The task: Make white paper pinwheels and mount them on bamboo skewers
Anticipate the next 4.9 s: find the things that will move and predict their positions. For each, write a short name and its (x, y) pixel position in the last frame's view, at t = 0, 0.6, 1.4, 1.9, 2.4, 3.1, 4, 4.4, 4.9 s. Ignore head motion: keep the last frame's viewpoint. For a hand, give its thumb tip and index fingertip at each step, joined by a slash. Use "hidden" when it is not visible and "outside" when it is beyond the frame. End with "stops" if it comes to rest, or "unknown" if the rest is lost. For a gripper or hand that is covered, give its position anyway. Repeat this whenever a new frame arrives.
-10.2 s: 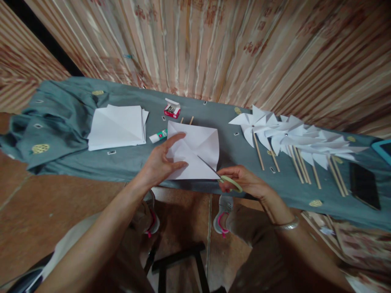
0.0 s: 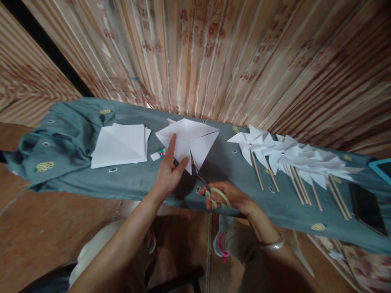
creased white paper square: (188, 141) (201, 167) (218, 156) (198, 162) (201, 159) (205, 154) (173, 138) (181, 144) (182, 144)
scissors with pale green handles: (209, 189) (255, 164) (256, 156) (237, 155) (234, 171) (223, 172) (206, 190) stops
left hand: (189, 158)/(175, 135) (192, 170)/(191, 152) (186, 160)/(186, 153) (206, 176)/(202, 170) (200, 180)/(202, 173) (218, 183)/(211, 167) (185, 154)/(179, 157) (190, 160)/(184, 164) (191, 160)/(184, 157)
right hand: (208, 195)/(201, 198) (246, 165)/(239, 162) (243, 155)/(245, 154) (223, 159)/(227, 155) (222, 171)/(226, 166) (212, 176)/(215, 168) (202, 197)/(197, 194) stops

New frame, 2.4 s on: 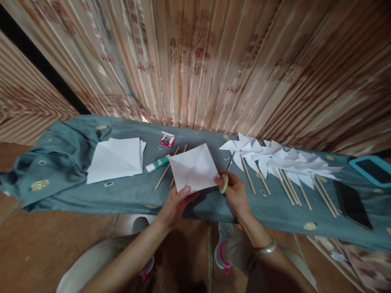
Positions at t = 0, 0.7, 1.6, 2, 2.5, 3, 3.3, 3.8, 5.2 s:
creased white paper square: (194, 168) (198, 164) (166, 150) (174, 155) stops
scissors with pale green handles: (225, 177) (215, 180) (200, 198) stops
left hand: (193, 188)/(195, 181) (210, 190)/(203, 176) (179, 165)/(173, 168) (183, 170)/(178, 174) (184, 170)/(178, 168) (184, 171)/(178, 169) (184, 172)/(178, 171) (184, 172)/(178, 172) (183, 171)/(178, 169)
right hand: (214, 179)/(218, 173) (205, 184)/(208, 176) (196, 205)/(192, 203) (194, 206)/(190, 203) (195, 205)/(190, 203) (194, 206)/(191, 203) (194, 205)/(191, 203) (194, 205)/(191, 203) (192, 208)/(189, 202)

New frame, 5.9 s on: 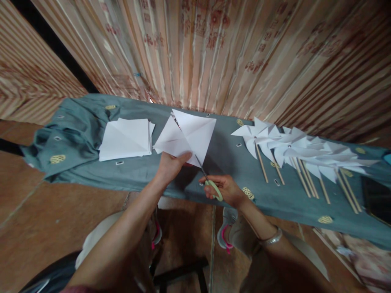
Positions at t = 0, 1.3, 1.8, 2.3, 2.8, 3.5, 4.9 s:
creased white paper square: (186, 137) (192, 141) (192, 141) (192, 141) (195, 143) stops
left hand: (193, 153)/(187, 145) (197, 158)/(192, 149) (197, 157)/(192, 150) (197, 157)/(192, 150) (199, 160)/(194, 156) (198, 159)/(194, 153) (202, 164)/(196, 159)
right hand: (202, 190)/(198, 184) (203, 189)/(199, 184) (202, 189)/(198, 183) (201, 190)/(199, 183) (202, 189)/(201, 182) (200, 187)/(202, 177) (200, 187)/(201, 178)

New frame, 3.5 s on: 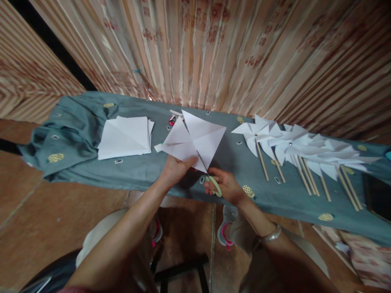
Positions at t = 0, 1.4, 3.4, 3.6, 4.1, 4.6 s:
creased white paper square: (194, 141) (196, 143) hidden (209, 157) (219, 149) (202, 154)
scissors with pale green handles: (210, 177) (211, 177) (251, 154) (252, 150) (249, 149) (230, 154)
right hand: (200, 186)/(202, 175) (200, 185)/(201, 176) (246, 156)/(237, 155) (240, 154)/(239, 150) (232, 153)/(236, 152) (220, 155)/(220, 155)

